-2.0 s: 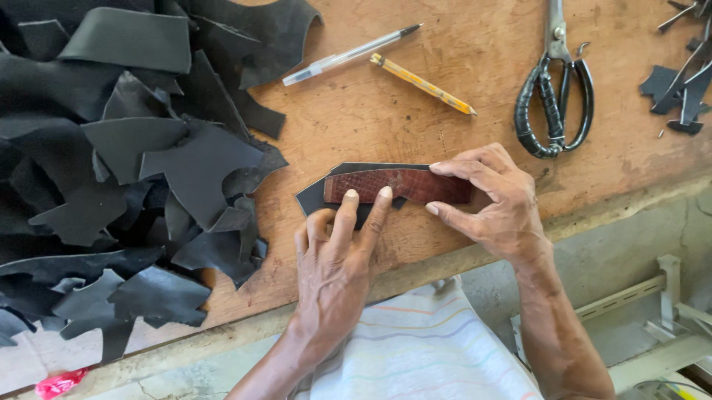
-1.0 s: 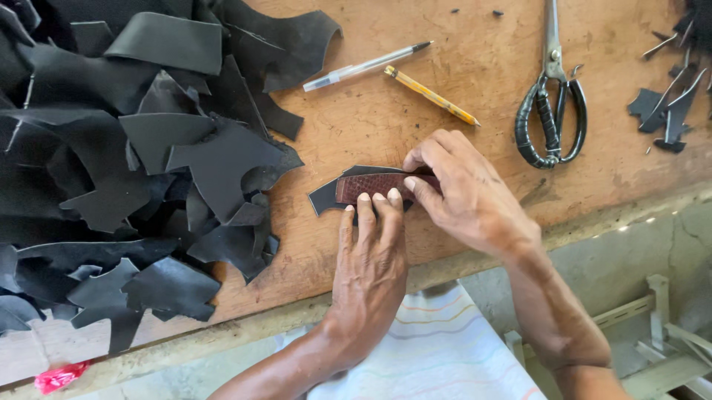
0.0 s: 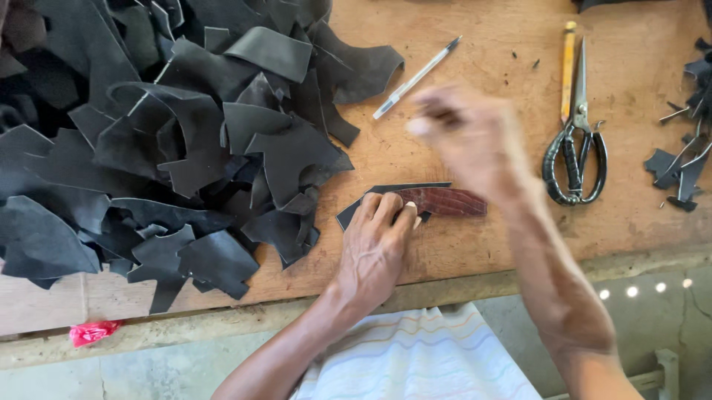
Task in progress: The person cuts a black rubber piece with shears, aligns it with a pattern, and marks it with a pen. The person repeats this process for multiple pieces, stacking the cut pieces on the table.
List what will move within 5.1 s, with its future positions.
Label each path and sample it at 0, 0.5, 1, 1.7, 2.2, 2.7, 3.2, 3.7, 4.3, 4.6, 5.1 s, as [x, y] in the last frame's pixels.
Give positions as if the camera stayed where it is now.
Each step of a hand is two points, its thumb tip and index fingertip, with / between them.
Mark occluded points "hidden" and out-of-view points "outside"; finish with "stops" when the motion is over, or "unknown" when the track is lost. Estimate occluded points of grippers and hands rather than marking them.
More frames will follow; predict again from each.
notched black rubber scrap: [293, 156] [376, 111] [385, 111] stops
black rubber scrap with tail: [251, 122] [251, 122] [309, 60] [513, 222] [469, 228] [452, 229] [538, 196] [248, 118] stops
tapered black rubber piece: [308, 100] [308, 100] [308, 100] [308, 100] [308, 100] [308, 100] [308, 100] [319, 90] [330, 79] [335, 74] [506, 77]
angular black rubber strip: [354, 210] [354, 217] [350, 218] [416, 189] [407, 189] [413, 184] [419, 186] [341, 218] [349, 216] [350, 216] [341, 216]
left hand: [406, 233]/[413, 208] [415, 224]/[423, 206] [411, 217]/[419, 175] [397, 215]/[400, 184] [398, 215]/[398, 183] [395, 213]/[398, 187] [400, 215]/[404, 178] [410, 214]/[414, 189] [415, 220]/[421, 187] [417, 215]/[424, 180] [411, 216]/[417, 178]
right hand: [416, 125]/[416, 103] [399, 97]/[396, 66] [360, 72]/[347, 40] [535, 224]/[536, 205] [483, 215]/[484, 194] [477, 215]/[472, 200] [571, 204]/[560, 194] [357, 153]/[345, 123] [317, 114]/[320, 70] [362, 50]/[367, 45] [500, 129]/[511, 109]

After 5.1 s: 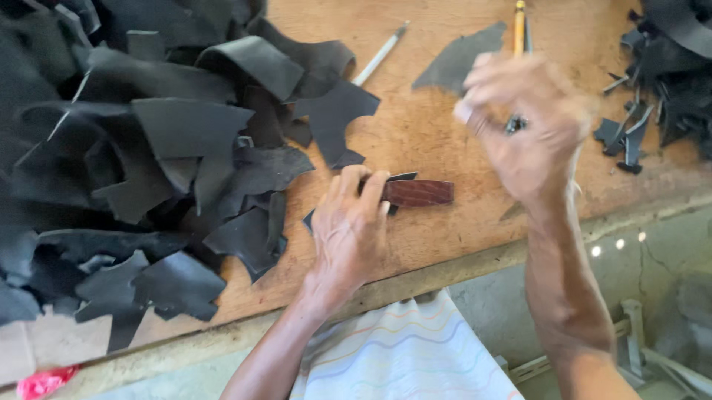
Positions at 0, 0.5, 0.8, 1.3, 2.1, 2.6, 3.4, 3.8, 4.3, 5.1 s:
reddish-brown pattern strip: [398, 192] [390, 192] [391, 195] [389, 194] [385, 196] [385, 198] [389, 199] [389, 198] [386, 197] [393, 196]
tapered black rubber piece: [458, 61] [441, 121] [456, 175] [432, 181] [431, 182] [429, 181] [430, 181] [429, 180] [429, 179] [455, 162]
angular black rubber strip: [311, 220] [388, 178] [390, 181] [384, 177] [381, 178] [374, 181] [372, 182] [374, 182] [383, 180] [383, 176]
left hand: [384, 210]/[384, 172] [372, 209]/[372, 174] [371, 212]/[371, 177] [368, 209]/[366, 172] [364, 212]/[368, 180] [362, 214]/[373, 188] [371, 229]/[384, 189] [370, 228]/[383, 188] [382, 226]/[373, 177] [373, 218]/[371, 174]
right hand: [459, 114]/[467, 93] [452, 124]/[461, 102] [468, 178]/[467, 159] [449, 206]/[463, 168] [442, 210]/[461, 162] [444, 209]/[461, 164] [448, 210]/[463, 164] [445, 211]/[461, 164] [445, 211]/[460, 165] [445, 199]/[436, 175]

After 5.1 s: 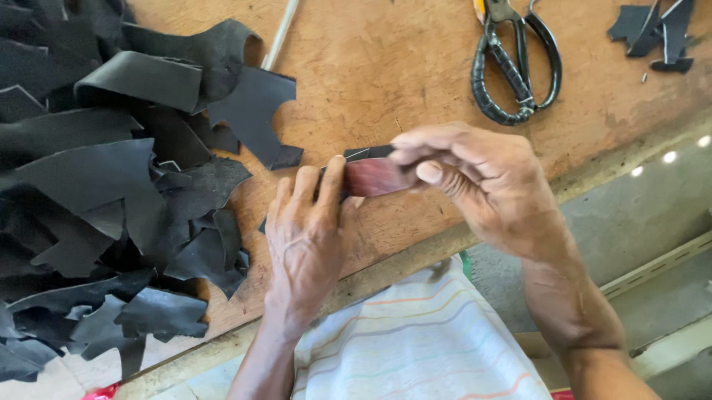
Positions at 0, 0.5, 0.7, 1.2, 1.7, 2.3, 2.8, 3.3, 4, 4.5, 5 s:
tapered black rubber piece: [378, 152] [378, 152] [378, 152] [395, 146] stops
left hand: [354, 202]/[338, 156] [351, 206]/[331, 160] [345, 208]/[334, 164] [343, 208]/[337, 167] [342, 207]/[336, 167] [342, 207]/[337, 168] [349, 210]/[332, 158] stops
right hand: [414, 174]/[398, 148] [431, 145]/[416, 114] [445, 153]/[442, 124] [441, 169]/[447, 150] [440, 163]/[443, 146] [443, 160]/[445, 147] [438, 163]/[440, 143] [436, 163]/[440, 146] stops

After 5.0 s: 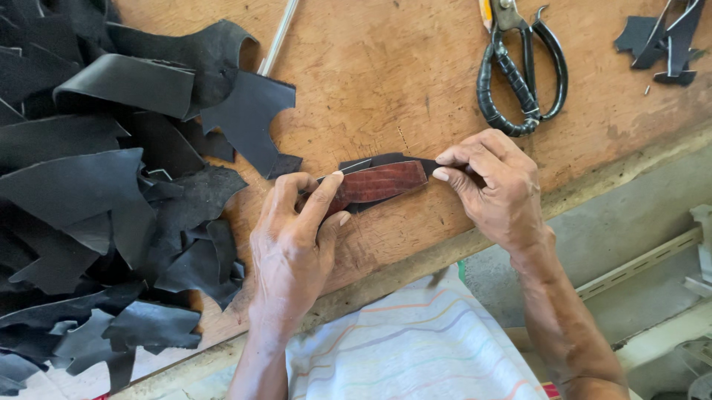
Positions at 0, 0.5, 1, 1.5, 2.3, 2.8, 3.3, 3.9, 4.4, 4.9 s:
reddish-brown pattern strip: [360, 186] [360, 187] [355, 191] [354, 191] [358, 190] [357, 190] [362, 185] [335, 187] [355, 184] [362, 183]
tapered black rubber piece: [395, 157] [393, 160] [388, 166] [386, 167] [389, 166] [389, 166] [393, 159] [352, 194] stops
angular black rubber strip: [350, 167] [340, 173] [339, 175] [337, 175] [339, 174] [340, 174] [344, 169] [320, 229] [343, 166] [345, 168]
left hand: [343, 220]/[336, 176] [339, 221]/[347, 179] [337, 225]/[344, 187] [330, 230]/[345, 189] [337, 226]/[349, 187] [316, 234]/[351, 189] [343, 213]/[355, 182] [332, 201]/[338, 182] [335, 200]/[342, 176] [331, 220]/[365, 181]
right hand: [433, 169]/[442, 155] [432, 173]/[441, 159] [429, 177]/[439, 164] [428, 178]/[436, 164] [431, 178]/[440, 164] [429, 177]/[438, 164] [447, 187]/[442, 156] [399, 160]/[358, 157] [421, 145]/[389, 152] [478, 131]/[467, 120]

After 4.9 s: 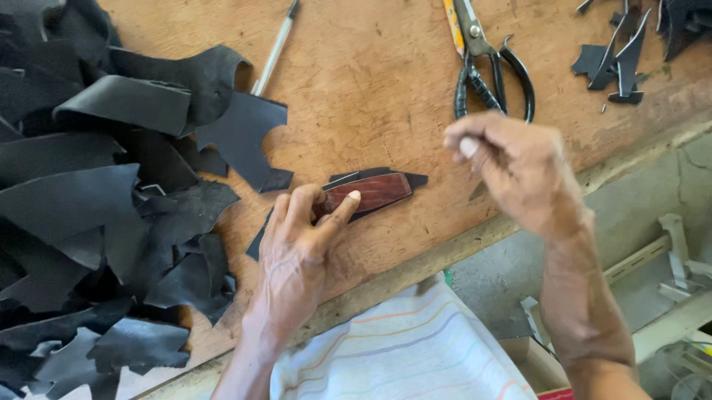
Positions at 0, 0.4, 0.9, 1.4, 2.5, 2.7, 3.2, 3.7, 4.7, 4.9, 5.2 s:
reddish-brown pattern strip: [350, 197] [346, 200] [337, 204] [349, 195] [333, 193] [333, 192] [443, 149] [446, 146] [351, 185] [352, 186] [347, 190]
clear ballpoint pen: [276, 48] [276, 48] [276, 48] [276, 48] [335, 168] [309, 185] [315, 177] [319, 189] [328, 158] [332, 159] [339, 170]
tapered black rubber piece: [380, 171] [376, 174] [374, 172] [381, 166] [439, 159] [450, 158] stops
angular black rubber strip: [334, 182] [324, 188] [268, 228] [281, 228] [312, 213] [322, 206] [329, 201] [328, 202] [323, 204] [319, 208] [315, 208]
left hand: [321, 234]/[354, 194] [318, 247]/[348, 196] [348, 250]/[352, 204] [358, 252]/[365, 195] [395, 238]/[393, 194] [409, 238]/[406, 200] [417, 235]/[417, 196] [416, 242]/[412, 202] [412, 236]/[408, 193] [407, 235]/[404, 187] [403, 234]/[399, 187]
right hand: [458, 146]/[448, 136] [413, 172]/[415, 156] [394, 179]/[404, 163] [399, 160]/[398, 152] [322, 201]/[326, 186] [308, 218]/[307, 199] [311, 203]/[313, 188] [309, 212]/[311, 197] [313, 191]/[315, 180] [317, 184]/[316, 170] [324, 192]/[321, 180]

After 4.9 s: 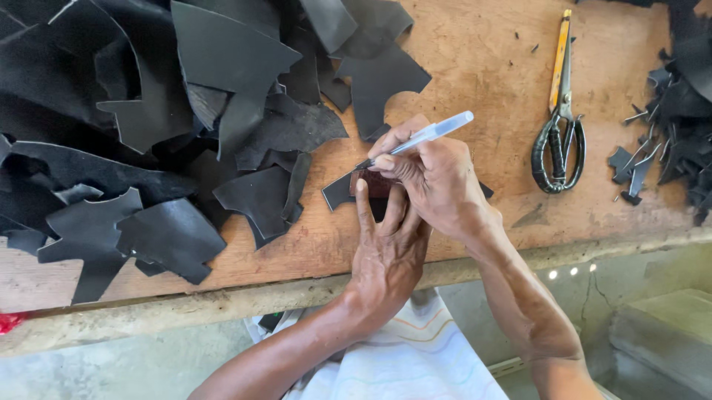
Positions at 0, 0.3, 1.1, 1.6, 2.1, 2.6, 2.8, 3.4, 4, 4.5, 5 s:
reddish-brown pattern strip: [378, 184] [373, 186] [396, 185] [401, 186] [362, 190] [386, 183] [401, 186] [397, 189] [397, 188] [356, 194] [382, 185]
clear ballpoint pen: [416, 140] [417, 153] [477, 150] [493, 154] [399, 154] [457, 145] [489, 153] [502, 158] [490, 152] [390, 153] [453, 148]
angular black rubber strip: [338, 192] [335, 191] [327, 193] [324, 193] [326, 193] [327, 194] [325, 193] [317, 197] stops
left hand: [411, 247]/[425, 202] [409, 245]/[422, 201] [399, 243]/[423, 187] [393, 246]/[421, 188] [402, 248]/[418, 202] [400, 246]/[421, 190] [395, 245]/[421, 189] [389, 248]/[416, 191] [393, 250]/[418, 192] [396, 252]/[412, 206] [391, 249]/[412, 194]
right hand: [379, 160]/[385, 147] [380, 170]/[383, 158] [426, 166]/[431, 156] [446, 166]/[450, 158] [370, 170]/[367, 162] [410, 166]/[404, 156] [438, 166]/[438, 157] [452, 170]/[454, 162] [442, 172]/[449, 161] [361, 172]/[363, 165] [409, 164]/[404, 159]

